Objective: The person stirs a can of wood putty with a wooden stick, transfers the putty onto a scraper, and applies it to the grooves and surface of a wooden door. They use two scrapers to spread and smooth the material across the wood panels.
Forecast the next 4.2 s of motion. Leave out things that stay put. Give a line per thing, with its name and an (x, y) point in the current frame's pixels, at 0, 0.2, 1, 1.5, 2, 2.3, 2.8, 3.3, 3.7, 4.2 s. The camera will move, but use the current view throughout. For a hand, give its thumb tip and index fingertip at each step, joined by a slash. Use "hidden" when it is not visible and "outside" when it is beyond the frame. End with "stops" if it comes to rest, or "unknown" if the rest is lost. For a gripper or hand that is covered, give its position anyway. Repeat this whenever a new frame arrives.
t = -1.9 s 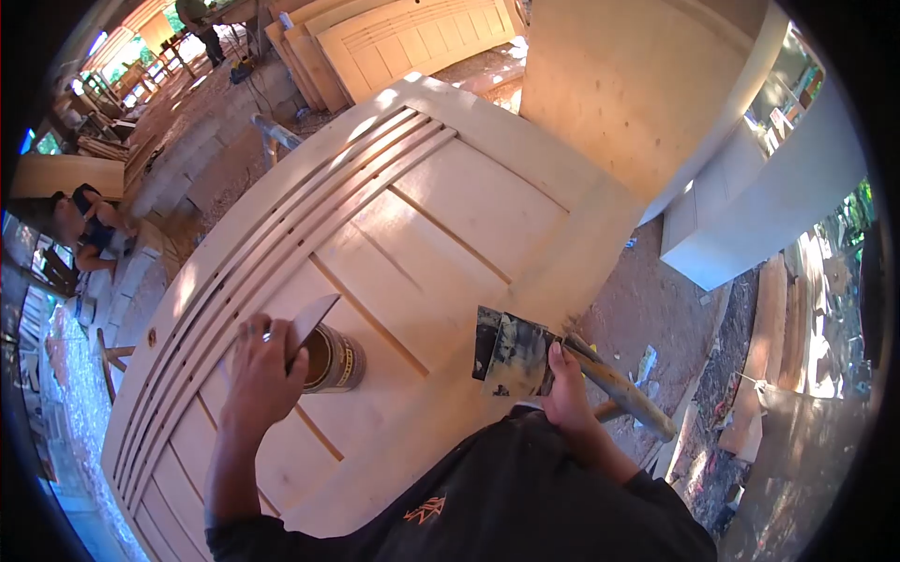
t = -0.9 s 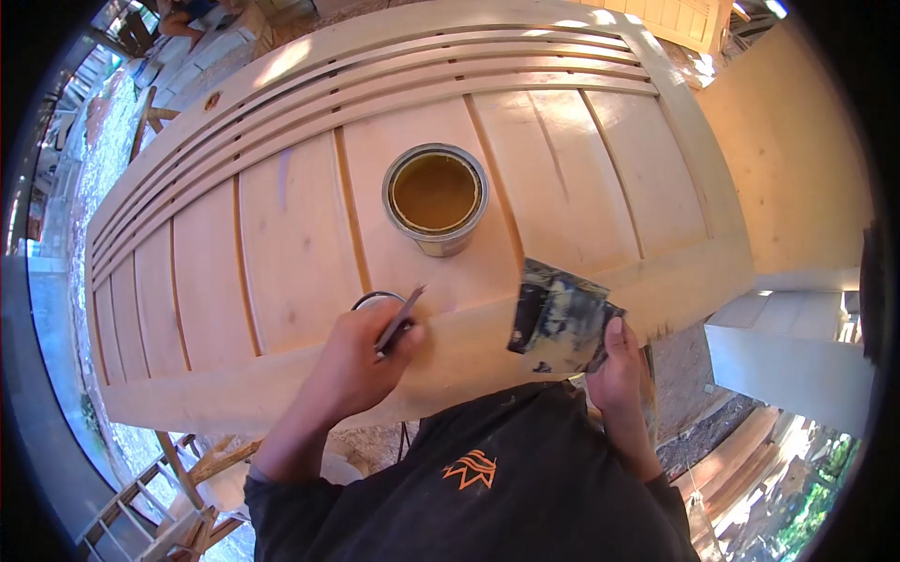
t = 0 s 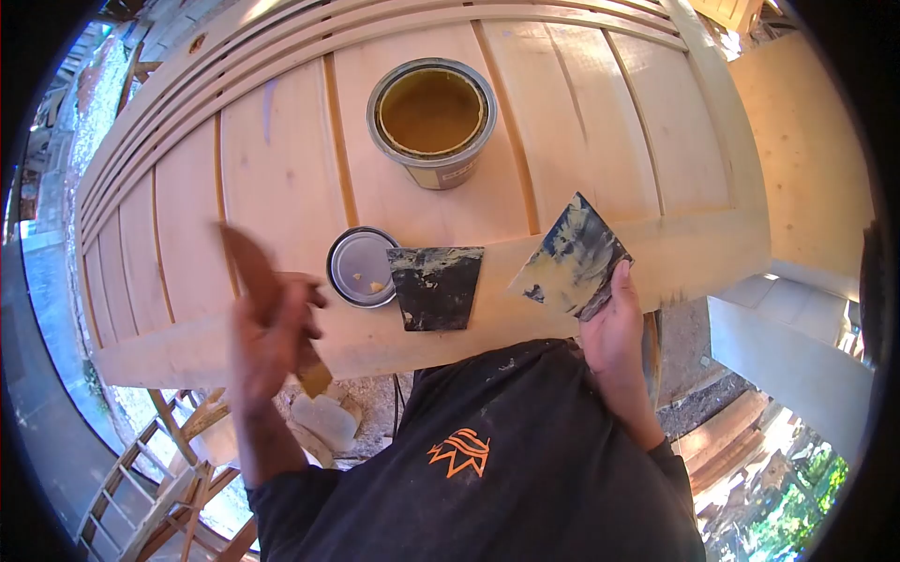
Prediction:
wooden stirring stick: (274, 306) (184, 339) (202, 255) (317, 127) (389, 87) (229, 119) (353, 131) (316, 119) (373, 104) (226, 116)
large putty-stained scraper: (575, 260) (576, 265) (571, 263) (574, 254) (573, 241) (574, 239) (564, 241) stops
left hand: (301, 285)/(313, 279) (135, 349)/(180, 283) (207, 344)/(228, 303) (274, 195)/(266, 121) (325, 116)/(341, 88) (352, 125)/(366, 102) (334, 160)/(345, 116) (262, 161)/(286, 97) (324, 139)/(343, 90) (341, 143)/(356, 122)
right hand: (628, 262)/(597, 238) (630, 269)/(600, 244) (626, 266)/(597, 245) (627, 259)/(599, 241) (623, 244)/(596, 227) (623, 243)/(595, 226) (612, 238)/(584, 227) stops

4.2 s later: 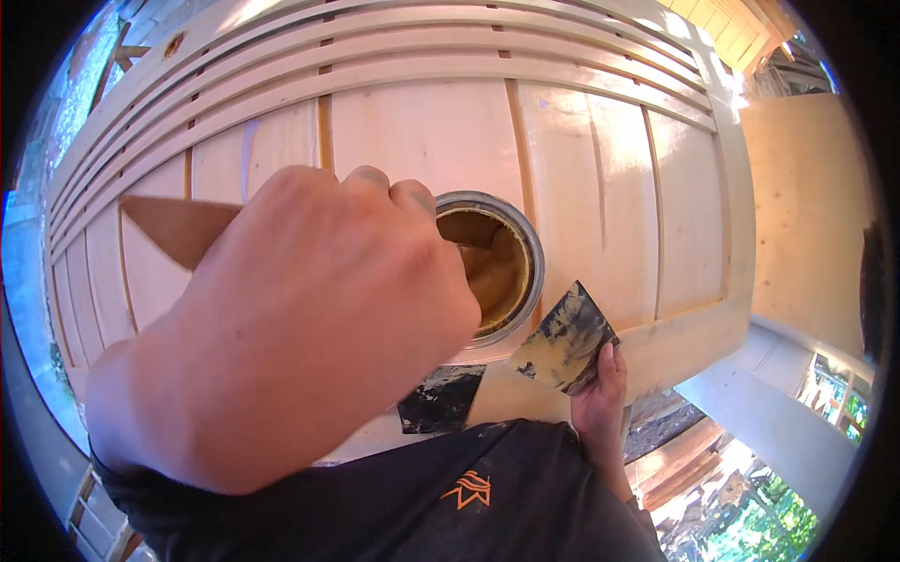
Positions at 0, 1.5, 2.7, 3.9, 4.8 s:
wooden stirring stick: (190, 229) (371, 297) (367, 317) (377, 301) (396, 335)
large putty-stained scraper: (567, 340) (580, 356) (585, 370) (590, 355) (554, 377)
left hand: (356, 285)/(376, 251) (302, 351)/(318, 324) (346, 364)/(366, 320) (340, 355)/(367, 308) (342, 370)/(377, 364)
right hand: (612, 344)/(589, 328) (624, 366)/(607, 346) (626, 384)/(614, 362) (633, 365)/(623, 332) (609, 364)/(598, 338)

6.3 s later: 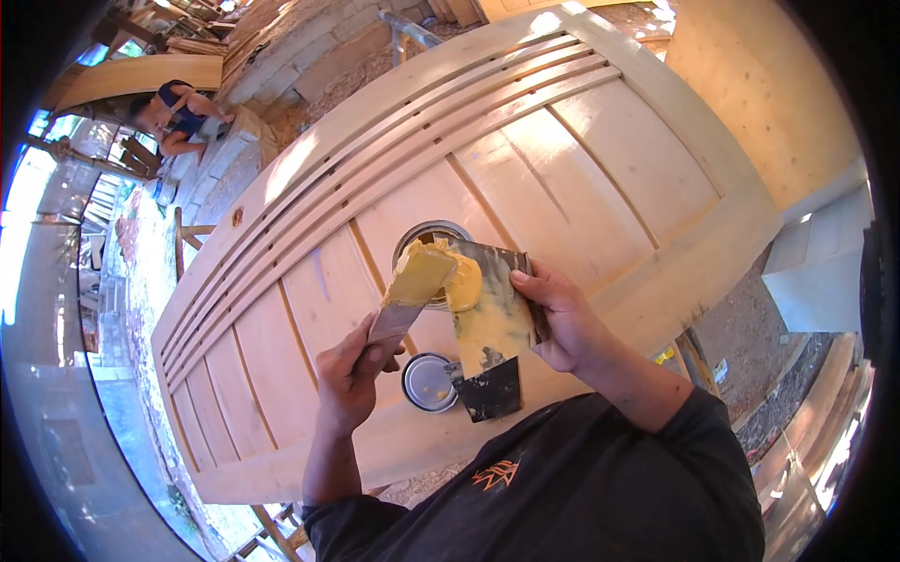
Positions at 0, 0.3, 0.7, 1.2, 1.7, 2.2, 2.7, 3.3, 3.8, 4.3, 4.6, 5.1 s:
wooden stirring stick: (399, 309) (389, 311) (402, 319) (395, 307) (412, 372) (354, 346) (441, 231) (456, 245) (384, 196) (367, 224) stops
can of wood putty: (426, 235) (426, 235) (426, 235) (426, 235) (426, 235) (426, 235) (426, 235) (489, 279) (411, 240) (395, 235) stops
round metal can lid: (429, 382) (429, 382) (429, 382) (429, 382) (431, 384) (373, 372) (437, 264) (440, 263) (376, 220) (361, 219) stops
large putty-stained scraper: (492, 302) (493, 298) (491, 304) (507, 297) (588, 310) (591, 320) (617, 329) (614, 325) (634, 332) (632, 329) (626, 333) (630, 310)
small black scraper: (489, 391) (489, 391) (489, 391) (489, 391) (489, 391) (489, 391) (489, 391) (489, 391) (489, 391) (499, 381) (495, 375) (512, 393)
left hand: (380, 344)/(380, 309) (361, 345)/(361, 311) (381, 342)/(387, 316) (368, 336)/(372, 312) (437, 406)/(401, 391) (400, 399)/(347, 353) (452, 312)/(417, 234) (462, 310)/(436, 220) (410, 249)/(364, 189) (494, 428)/(506, 370) (477, 402)/(498, 359) (498, 416)/(519, 384)
right hand: (518, 270)/(487, 265) (521, 268)/(493, 262) (519, 267)/(488, 262) (536, 266)/(510, 253) (614, 296)/(598, 281) (618, 307)/(602, 293) (643, 321)/(632, 304) (641, 316)/(629, 301) (662, 328)/(652, 310) (657, 326)/(648, 310) (651, 328)/(641, 312) (656, 305)/(646, 290)

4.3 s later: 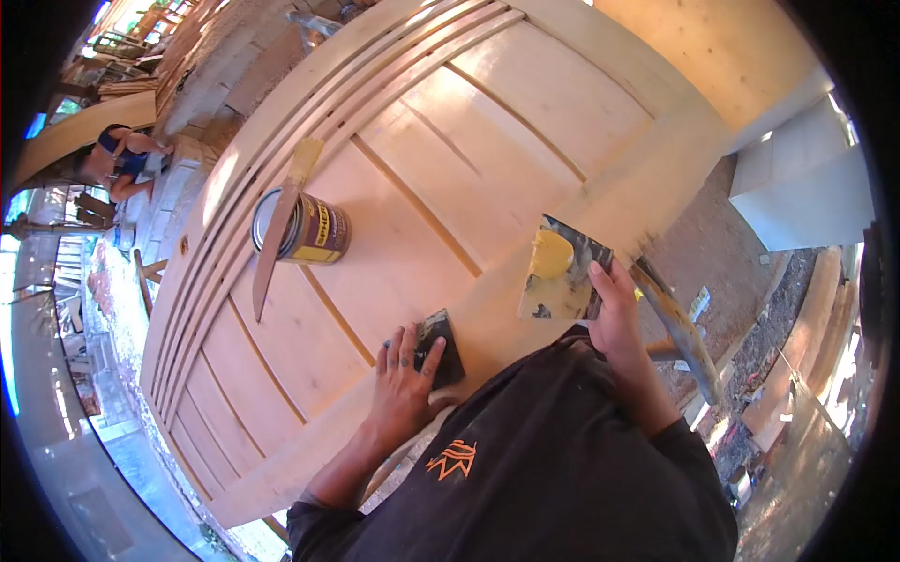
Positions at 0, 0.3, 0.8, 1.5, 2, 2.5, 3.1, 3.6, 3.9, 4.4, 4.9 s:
large putty-stained scraper: (565, 271) (557, 276) (558, 251) (544, 179) (570, 177) (608, 210) (564, 337) (560, 240) (616, 131) (625, 42) (629, 38)
small black scraper: (437, 350) (432, 344) (452, 361) (499, 271) (523, 311) (511, 299) (520, 385) (516, 299) (532, 132) (515, 17) (515, 17)
left hand: (444, 400)/(439, 338) (419, 376)/(430, 328) (442, 386)/(456, 350) (492, 290)/(501, 234) (543, 345)/(539, 291) (503, 315)/(519, 267) (484, 393)/(543, 377) (490, 301)/(534, 277) (523, 139)/(537, 112) (505, 20)/(513, 17) (509, 16)/(514, 14)
right hand: (593, 263)/(580, 247) (585, 266)/(570, 251) (587, 239)/(572, 225) (561, 158)/(542, 156) (584, 161)/(568, 160) (627, 196)/(613, 187) (598, 336)/(591, 314) (593, 229)/(581, 221) (635, 119)/(623, 113) (640, 37)/(629, 30) (644, 34)/(633, 30)

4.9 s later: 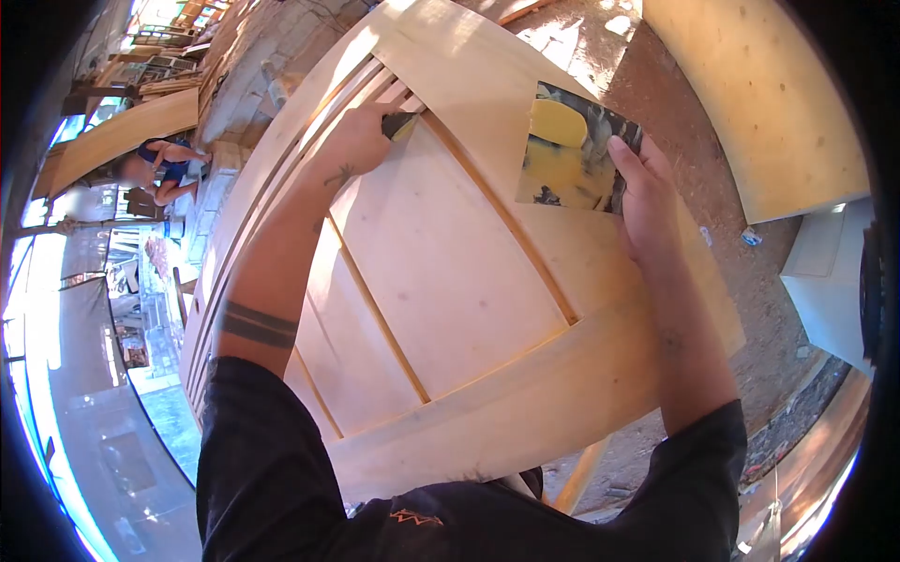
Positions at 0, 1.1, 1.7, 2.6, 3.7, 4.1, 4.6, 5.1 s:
large putty-stained scraper: (577, 152) (566, 148) (571, 144) (560, 159) (564, 149) stops
small black scraper: (399, 125) (510, 285) (369, 154) (494, 300) (394, 148) (432, 255) (377, 137) (473, 272)
left hand: (377, 139)/(401, 117) (476, 308)/(510, 269) (349, 168)/(372, 139) (462, 327)/(495, 284) (378, 161)/(394, 136) (401, 256)/(440, 226) (357, 145)/(380, 124) (445, 294)/(480, 264)
right hand: (614, 138)/(594, 126) (606, 131)/(591, 127) (605, 130)/(587, 131) (601, 134)/(578, 120) stops

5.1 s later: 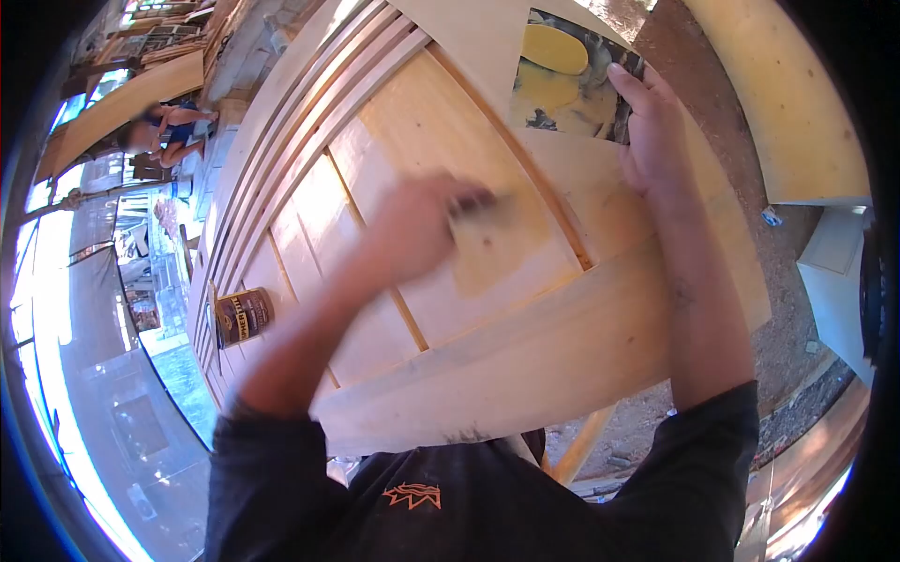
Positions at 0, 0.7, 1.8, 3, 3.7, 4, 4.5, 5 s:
large putty-stained scraper: (575, 79) (569, 77) (575, 82) (553, 102) (571, 83) (566, 83) (563, 88) (558, 91)
small black scraper: (475, 205) (346, 109) (325, 125) (349, 137) (333, 168) (334, 115) (409, 245) (445, 274)
left hand: (443, 228)/(484, 197) (328, 122)/(347, 99) (311, 133)/(330, 115) (333, 155)/(347, 137) (316, 194)/(333, 163) (317, 127)/(325, 107) (382, 268)/(404, 241) (422, 307)/(427, 259)
right hand: (614, 62)/(595, 52) (611, 61)/(590, 53) (613, 68)/(593, 55) (604, 64)/(575, 42) (608, 68)/(587, 58) (604, 61)/(583, 53) (607, 70)/(585, 58) (600, 73)/(578, 62)

